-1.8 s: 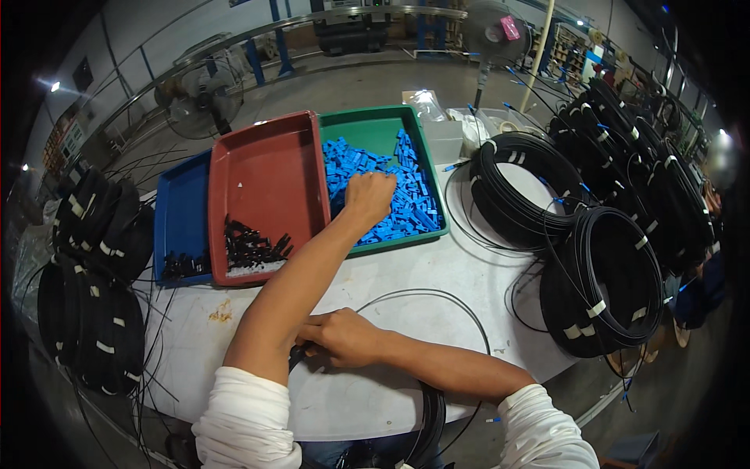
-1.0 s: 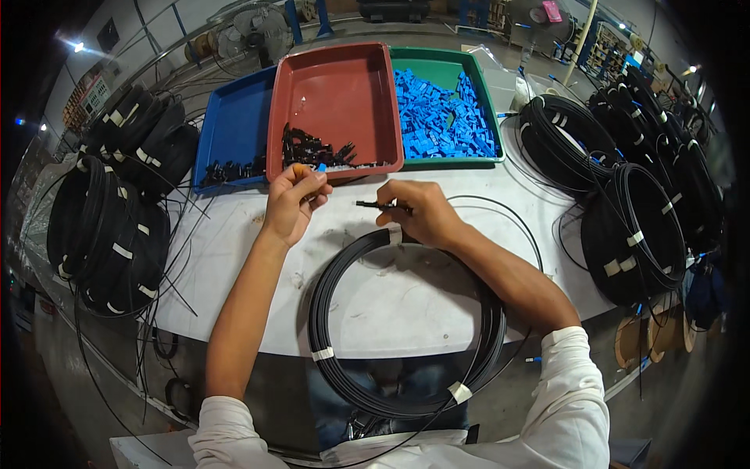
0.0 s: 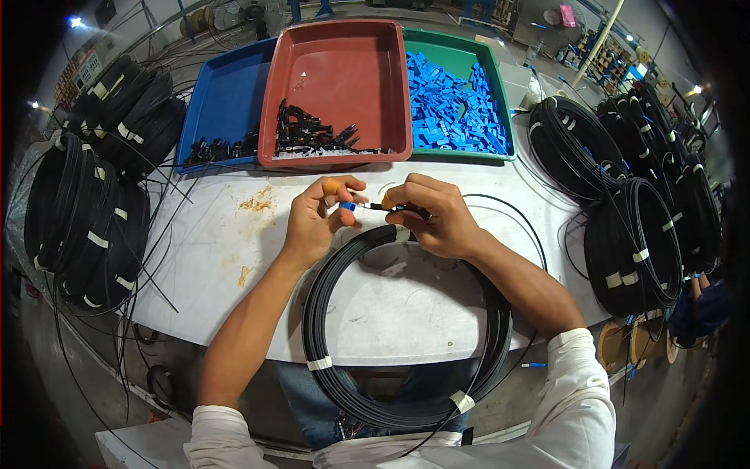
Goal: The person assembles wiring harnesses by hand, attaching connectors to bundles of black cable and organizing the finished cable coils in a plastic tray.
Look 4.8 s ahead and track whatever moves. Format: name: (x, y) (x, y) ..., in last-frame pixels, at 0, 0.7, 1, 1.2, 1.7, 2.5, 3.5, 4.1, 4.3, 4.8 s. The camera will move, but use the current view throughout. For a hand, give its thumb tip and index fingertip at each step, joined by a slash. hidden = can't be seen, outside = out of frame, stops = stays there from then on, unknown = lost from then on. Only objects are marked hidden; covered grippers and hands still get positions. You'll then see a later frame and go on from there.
small blue connector housing: (347, 206) (348, 218) (349, 219) (350, 220) (351, 198) (353, 209) (369, 200) (368, 224) (372, 231) (376, 218)
left hand: (352, 213)/(348, 198) (347, 223)/(347, 212) (350, 223)/(348, 211) (351, 225)/(349, 213) (353, 205)/(349, 194) (364, 216)/(350, 202) (375, 215)/(354, 173) (372, 230)/(349, 182) (377, 239)/(345, 184) (333, 226)/(305, 171)
right hand: (399, 218)/(387, 206) (412, 230)/(376, 205) (415, 233)/(376, 210) (414, 234)/(375, 212) (401, 213)/(393, 192) (400, 212)/(399, 204) (396, 206)/(402, 196) (405, 218)/(407, 221) (410, 233)/(406, 229) (394, 208)/(388, 200)

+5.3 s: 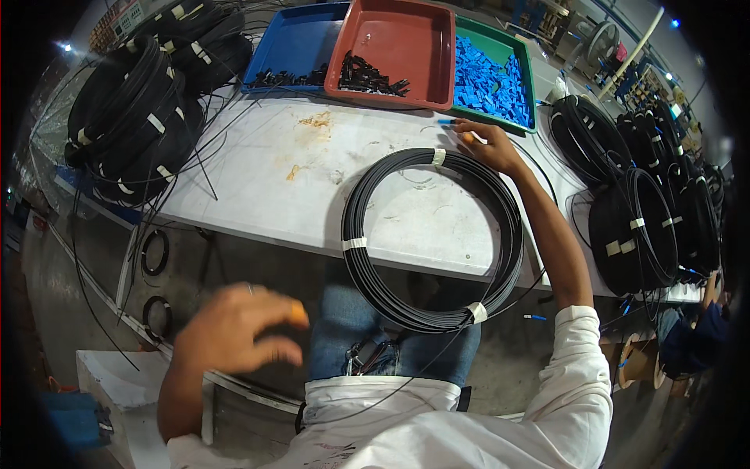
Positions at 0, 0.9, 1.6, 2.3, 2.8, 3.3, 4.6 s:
black cable coil with tape bands: (432, 239) (425, 277) (226, 341) (391, 291) (404, 254) (417, 251) (390, 220)
left hand: (301, 357)/(299, 321) (341, 300)/(354, 294) (133, 368)/(160, 320) (313, 280)/(303, 228) (326, 237)/(320, 179) (384, 193)/(368, 133) (334, 125)/(342, 110)
right hand: (460, 138)/(455, 128) (388, 315)/(356, 244) outside/(517, 401) (512, 297)/(529, 269) (580, 170)/(582, 164) (489, 124)/(486, 116) (400, 152)/(387, 139)

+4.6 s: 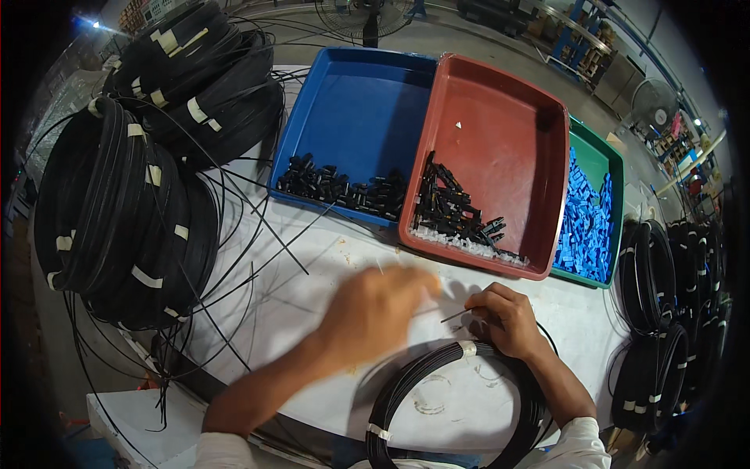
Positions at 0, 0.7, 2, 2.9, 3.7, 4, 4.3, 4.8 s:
black cable coil with tape bands: (455, 413) (459, 417) (457, 417) (472, 432) (460, 423) (456, 420) stops
small black connector boot: hidden hidden hidden (446, 272) (472, 294) (465, 290) hidden hidden
left hand: (412, 310)/(426, 291) (349, 162)/(364, 155) (375, 182)/(395, 165) (427, 271)/(433, 255) (460, 293)/(466, 288) (425, 251)/(439, 230) (448, 288)/(459, 277) (381, 182)/(393, 169)
right hand: (476, 319)/(465, 306) (462, 346)/(451, 332) (474, 329)/(464, 314) (483, 298)/(484, 283) (487, 303)/(485, 294) (481, 302)/(478, 294) (483, 304)/(479, 295) (478, 312)/(474, 300)

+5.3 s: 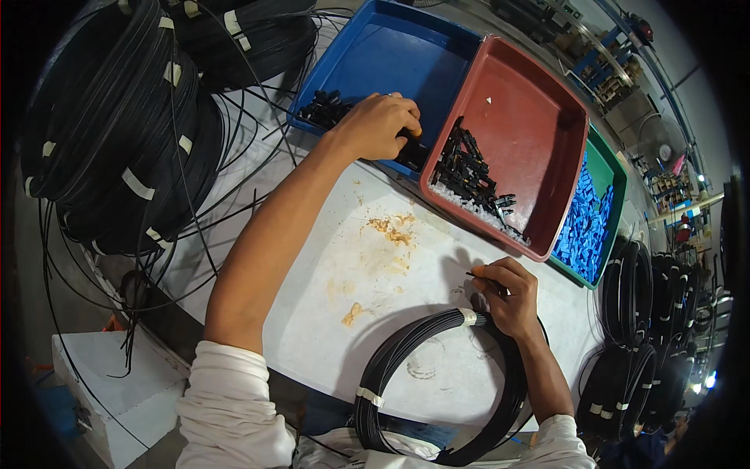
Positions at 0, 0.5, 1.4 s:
left hand: (403, 140)/(416, 131) (386, 128)/(393, 125) (367, 145)/(377, 135)

